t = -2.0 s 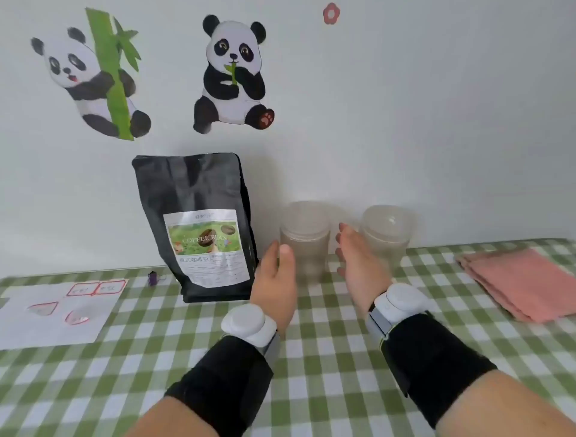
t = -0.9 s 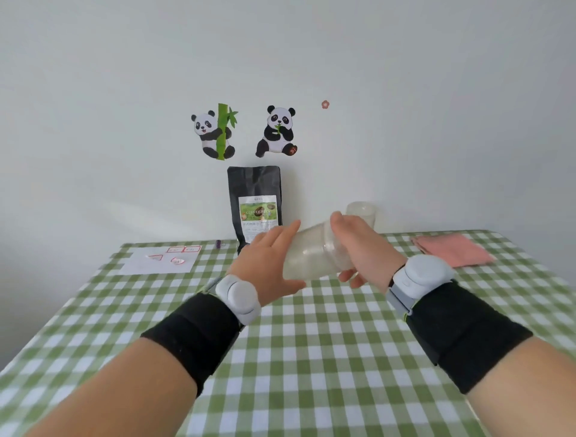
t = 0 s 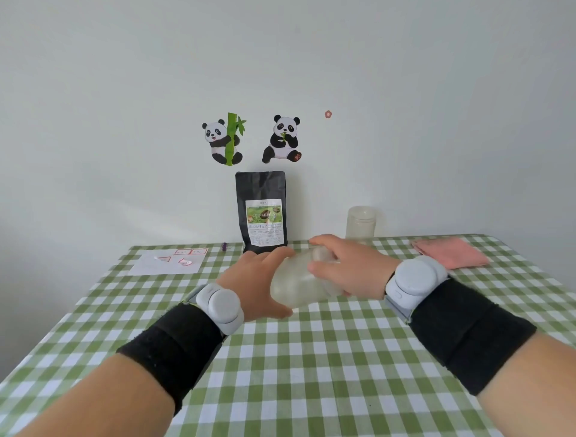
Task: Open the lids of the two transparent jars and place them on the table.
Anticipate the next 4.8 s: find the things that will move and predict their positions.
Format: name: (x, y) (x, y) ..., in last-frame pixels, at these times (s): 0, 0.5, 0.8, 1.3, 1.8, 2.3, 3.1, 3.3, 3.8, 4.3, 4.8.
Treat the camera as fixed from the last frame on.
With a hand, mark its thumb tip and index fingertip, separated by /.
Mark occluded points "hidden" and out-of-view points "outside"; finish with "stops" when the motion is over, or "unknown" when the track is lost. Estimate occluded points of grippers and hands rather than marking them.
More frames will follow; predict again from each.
transparent plastic jar: (294, 280) (299, 268) (297, 265) (298, 270) (296, 272) (297, 271) (297, 250) (297, 252) (301, 236) stops
round transparent jar lid: (324, 268) (332, 259) (327, 254) (329, 260) (328, 263) (329, 260) (337, 300) (332, 310) (332, 316) stops
left hand: (294, 309)/(294, 250) (298, 298)/(299, 240) (295, 296)/(296, 239) (295, 301)/(296, 242) (293, 302)/(295, 244) (296, 302)/(298, 245) (307, 266)/(287, 246) (308, 268)/(285, 248) (312, 222)/(290, 212) (344, 209)/(338, 214) (354, 206)/(354, 215)
right hand: (308, 263)/(308, 237) (316, 258)/(316, 220) (319, 265)/(322, 215) (314, 274)/(316, 226) (309, 274)/(322, 228) (312, 269)/(321, 226) (332, 301)/(346, 284) (330, 316)/(345, 299) (363, 273)/(371, 262) (388, 221)/(388, 218) (387, 211)/(386, 209)

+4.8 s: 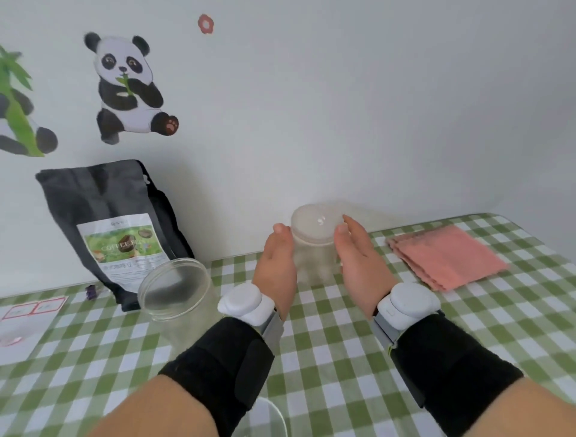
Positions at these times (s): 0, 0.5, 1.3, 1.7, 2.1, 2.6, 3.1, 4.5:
transparent plastic jar: (316, 252) (299, 329) outside outside outside outside outside (198, 387)
round transparent jar lid: (317, 222) (347, 280) outside outside outside outside outside (296, 422)
left hand: (280, 218)/(292, 222) (318, 359)/(292, 257) outside/(159, 376) outside/(130, 377) outside/(137, 377) outside/(121, 375) outside/(118, 378) outside/(177, 333)
right hand: (340, 220)/(341, 208) (320, 281)/(355, 263) outside/(199, 368) outside/(180, 325) outside/(180, 343) outside/(199, 322) outside/(205, 324) outside/(284, 314)

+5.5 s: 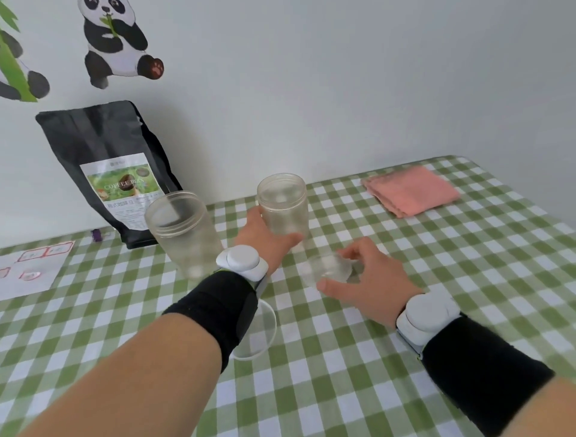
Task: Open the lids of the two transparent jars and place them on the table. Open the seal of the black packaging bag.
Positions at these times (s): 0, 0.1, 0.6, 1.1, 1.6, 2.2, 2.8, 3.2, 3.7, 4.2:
transparent plastic jar: (284, 210) (283, 208) (270, 215) stops
round transparent jar lid: (327, 270) (326, 274) (309, 277) (309, 277) (309, 277) hidden hidden hidden hidden hidden
black coffee bean bag: (115, 176) (115, 176) (115, 176) (115, 176) (112, 177) outside outside outside outside outside
left hand: (300, 231)/(265, 208) (300, 229)/(264, 208) (260, 211)/(244, 190) (17, 165)/(28, 163) (59, 151)/(59, 176) outside outside outside outside outside
right hand: (318, 283)/(340, 255) (316, 290)/(339, 257) (290, 243)/(308, 214) (148, 153)/(158, 125) (113, 117)/(122, 117) outside unknown

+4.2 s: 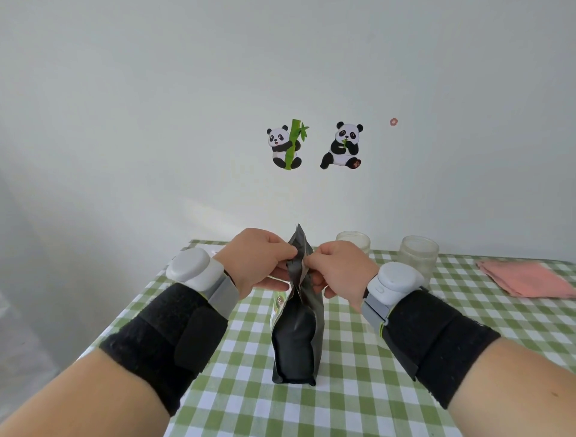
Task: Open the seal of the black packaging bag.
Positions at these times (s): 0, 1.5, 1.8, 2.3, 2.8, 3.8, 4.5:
black coffee bean bag: (298, 311) (304, 308) (305, 307) (289, 310) (288, 304) (301, 316) (309, 313)
left hand: (294, 252)/(295, 260) (268, 235)/(300, 234) (275, 235)/(279, 248) (259, 241)/(264, 253) (256, 238)/(263, 250) (280, 279)/(280, 262) (316, 327)/(292, 287)
right hand: (310, 263)/(312, 270) (337, 239)/(316, 238) (337, 250)/(336, 264) (322, 270)/(316, 277) (298, 259)/(300, 265) (262, 250)/(275, 225) (290, 241)/(316, 247)

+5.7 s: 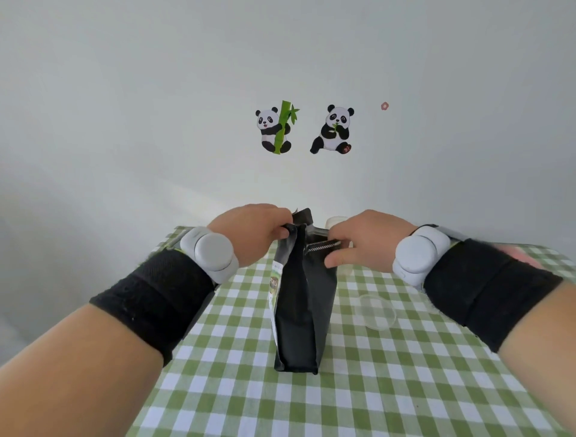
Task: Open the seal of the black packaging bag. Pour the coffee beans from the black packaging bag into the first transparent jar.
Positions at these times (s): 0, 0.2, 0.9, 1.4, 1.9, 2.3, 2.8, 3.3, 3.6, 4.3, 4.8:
black coffee bean bag: (303, 293) (295, 279) (288, 280) (289, 281) (290, 282) (289, 284) (290, 283) (288, 282) (287, 280) (284, 273) (271, 250)
left hand: (282, 224)/(283, 232) (266, 210)/(269, 221) (276, 234)/(259, 215) (281, 247)/(270, 237) (288, 251)/(270, 232) (285, 257)/(264, 232) (290, 284)/(260, 247) (298, 308)/(263, 263) (296, 308)/(266, 263) (290, 294)/(261, 257) (277, 268)/(250, 241)
right hand: (321, 256)/(340, 254) (314, 240)/(328, 241) (300, 216)/(300, 199) (285, 208)/(286, 212) (268, 224)/(281, 224) (262, 225)/(293, 227) (286, 223)/(302, 227) (272, 219)/(288, 218) (277, 196)/(286, 222) (346, 204)/(345, 197) (323, 234)/(352, 205)

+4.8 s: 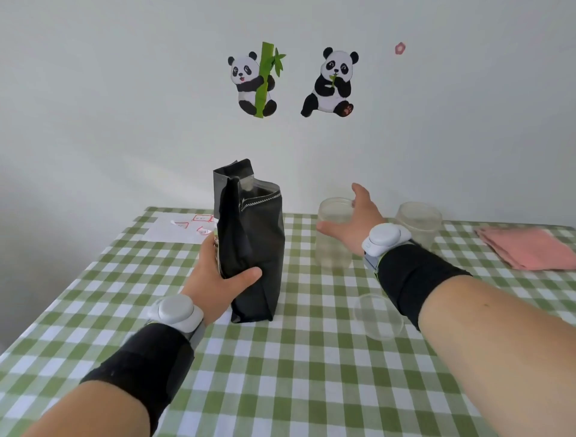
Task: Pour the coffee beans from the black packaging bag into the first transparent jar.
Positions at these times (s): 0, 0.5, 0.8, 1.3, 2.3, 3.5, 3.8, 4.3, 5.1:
transparent plastic jar: (335, 233) (334, 283) (358, 293) (357, 300) stops
black coffee bean bag: (250, 243) (245, 242) (257, 267) (272, 304) (282, 322) (273, 291) (268, 297) (275, 288) (277, 232)
left hand: (256, 267)/(223, 231) (258, 264)/(228, 234) (268, 294)/(239, 250) (216, 276)/(201, 207) (276, 258)/(251, 214) (275, 342)/(236, 254) (266, 351)/(232, 267) (260, 344)/(238, 269) (233, 263)/(239, 192)
right hand: (316, 222)/(354, 183) (318, 276)/(338, 226) (339, 292)/(361, 234) (299, 240)/(301, 247) (271, 202)/(269, 175) (260, 195)/(281, 207) (255, 213)/(267, 216) (279, 204)/(303, 213) (358, 188)/(362, 199)

